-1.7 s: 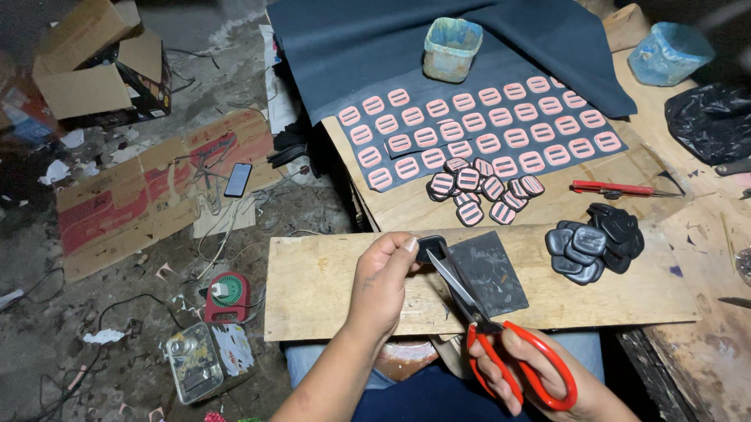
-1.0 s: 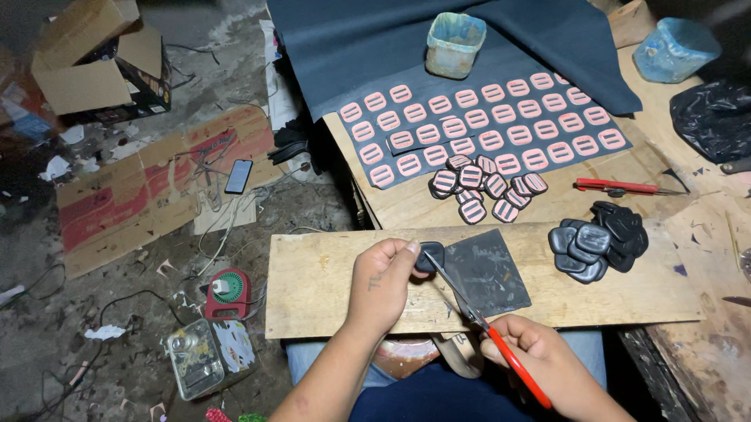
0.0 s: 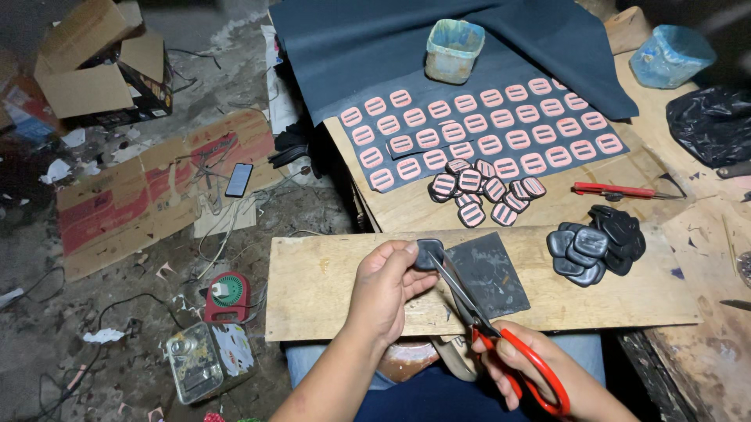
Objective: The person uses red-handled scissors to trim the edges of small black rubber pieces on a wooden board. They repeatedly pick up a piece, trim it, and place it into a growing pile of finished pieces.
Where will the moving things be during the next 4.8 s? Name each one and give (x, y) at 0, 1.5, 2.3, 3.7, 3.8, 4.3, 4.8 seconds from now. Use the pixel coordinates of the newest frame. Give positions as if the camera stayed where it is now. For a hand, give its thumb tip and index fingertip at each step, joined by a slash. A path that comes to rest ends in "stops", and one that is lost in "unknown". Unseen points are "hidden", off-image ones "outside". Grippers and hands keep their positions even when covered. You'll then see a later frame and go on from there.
left hand: (411, 249)/(419, 253) (414, 254)/(420, 265) (411, 249)/(420, 255) (420, 260)/(418, 248) stops
right hand: (501, 342)/(477, 352) (477, 346)/(476, 357) (490, 344)/(474, 350) (491, 349)/(474, 356) (491, 348)/(474, 355) (476, 357)/(475, 347) (479, 360)/(481, 344)

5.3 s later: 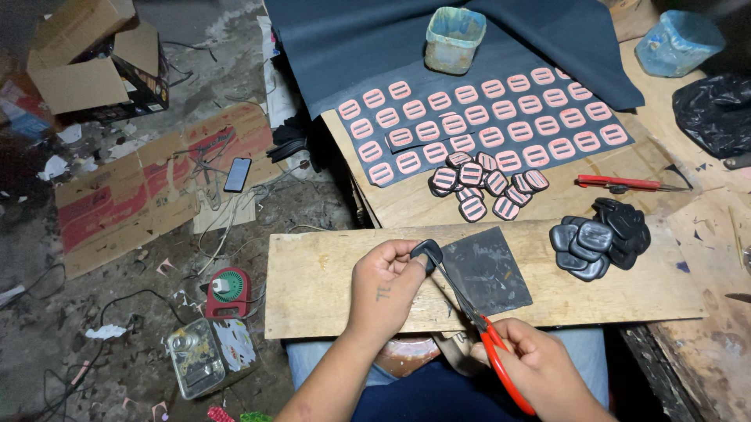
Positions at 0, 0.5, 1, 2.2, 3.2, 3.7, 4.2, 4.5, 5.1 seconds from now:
red-handled scissors: (481, 325) (490, 332) (491, 329) (512, 303) (599, 258) (499, 316) (491, 325) (492, 329) (485, 326)
small black rubber piece: (426, 254) (425, 246) (427, 250) (455, 289) (609, 241) stops
small black rubber piece: (445, 178) (445, 178) (445, 178) (445, 178) (445, 179) (429, 206) (437, 243) (439, 247) (443, 250)
left hand: (424, 259)/(426, 248) (418, 250)/(422, 238) (407, 242)/(418, 250) (450, 265)/(455, 276) (449, 189)/(439, 184) (428, 209)/(424, 186) (421, 241)/(426, 243) (423, 241)/(428, 246) (427, 246)/(434, 252)
right hand: (485, 352)/(485, 341) (491, 351)/(483, 348) (510, 334)/(482, 351) (500, 338)/(506, 311) (569, 283)/(586, 266) (499, 333)/(491, 330) (513, 339)/(471, 340) (505, 336)/(479, 348) (490, 343)/(482, 348)

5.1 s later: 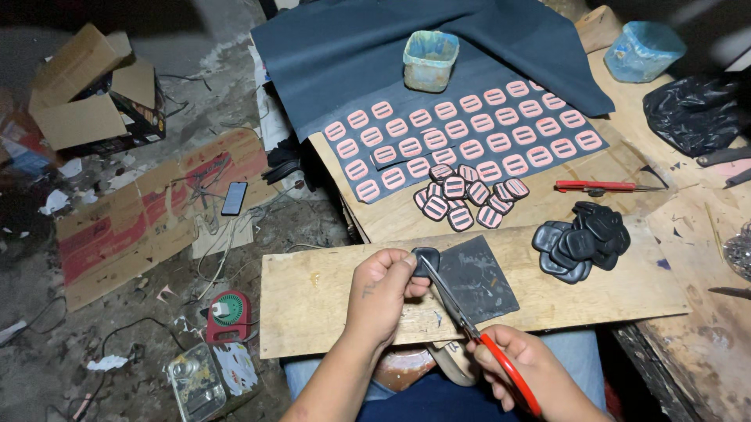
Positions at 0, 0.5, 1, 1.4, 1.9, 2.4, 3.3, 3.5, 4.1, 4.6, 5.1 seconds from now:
right hand: (481, 352)/(475, 357) (473, 350)/(479, 361) (484, 345)/(474, 356) (473, 351)/(475, 363) (474, 348)/(471, 361) (469, 358)/(471, 362) (496, 337)/(468, 353) (497, 337)/(467, 357) (476, 347)/(467, 355) (477, 353)/(480, 367) (474, 363)/(482, 353)

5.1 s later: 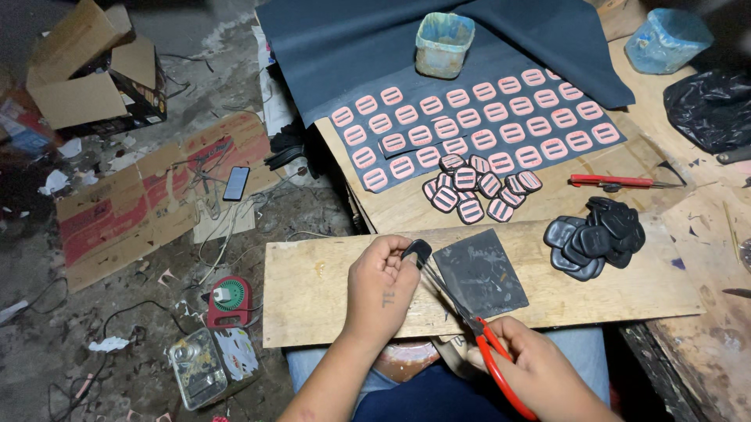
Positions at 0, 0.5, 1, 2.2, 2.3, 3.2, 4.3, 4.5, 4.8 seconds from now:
left hand: (415, 260)/(414, 246) (418, 263)/(420, 252) (415, 260)/(417, 252) (411, 244)/(414, 248) (409, 244)/(412, 249) (410, 249)/(417, 256) (407, 249)/(411, 240) (411, 249)/(415, 241) (415, 252)/(420, 243)
right hand: (474, 357)/(483, 347) (480, 354)/(482, 341) (476, 350)/(487, 338) (491, 342)/(475, 353) (489, 342)/(474, 354) (479, 343)/(469, 351) (488, 344)/(473, 351) stops

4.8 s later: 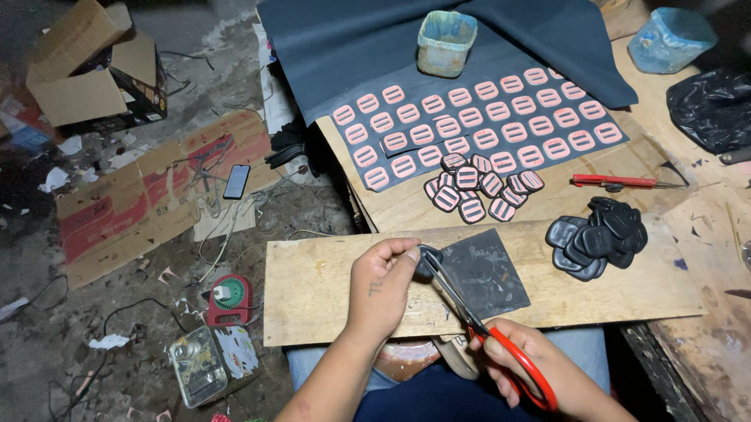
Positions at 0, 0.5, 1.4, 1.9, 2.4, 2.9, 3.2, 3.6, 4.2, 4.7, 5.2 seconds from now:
left hand: (415, 252)/(420, 243) (414, 252)/(419, 244) (416, 255)/(421, 240) (420, 262)/(428, 250) (419, 259)/(423, 254) (416, 257)/(420, 255) (417, 259)/(421, 255) (417, 259)/(419, 245) (404, 247)/(415, 255) (411, 247)/(427, 259) (411, 246)/(426, 262)
right hand: (488, 341)/(477, 351) (478, 345)/(478, 355) (481, 352)/(477, 354) (471, 359)/(477, 342) (476, 356)/(478, 336) (470, 354)/(481, 336) (476, 353)/(480, 337) (480, 354)/(492, 332) (477, 362)/(477, 342) (480, 359)/(486, 349) (487, 353)/(487, 350)

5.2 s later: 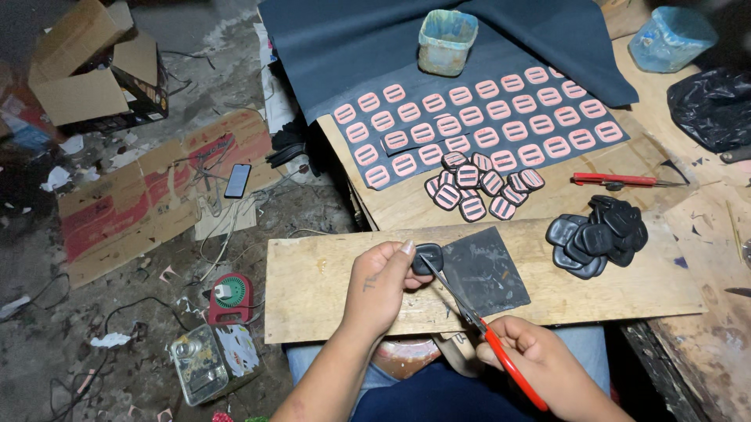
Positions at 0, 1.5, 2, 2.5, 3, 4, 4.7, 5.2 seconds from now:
red-handled scissors: (482, 327) (612, 217) (513, 304) (482, 320) (483, 320) stops
small black rubber piece: (473, 209) (474, 214) (465, 230) (432, 239) (435, 240) (437, 251) (435, 249) (436, 244)
left hand: (411, 246)/(425, 261) (471, 225)/(471, 217) (455, 238)/(457, 228) (422, 236)/(424, 226) (429, 243)/(426, 230) (423, 244)/(430, 238) (420, 242)/(425, 235) (427, 247)/(431, 242)
right hand: (486, 352)/(486, 349) (602, 256)/(633, 238) (514, 320)/(494, 312) (492, 335)/(470, 333) (491, 338)/(472, 336) (490, 338)/(482, 341) (481, 339)/(487, 350) (494, 338)/(475, 344)

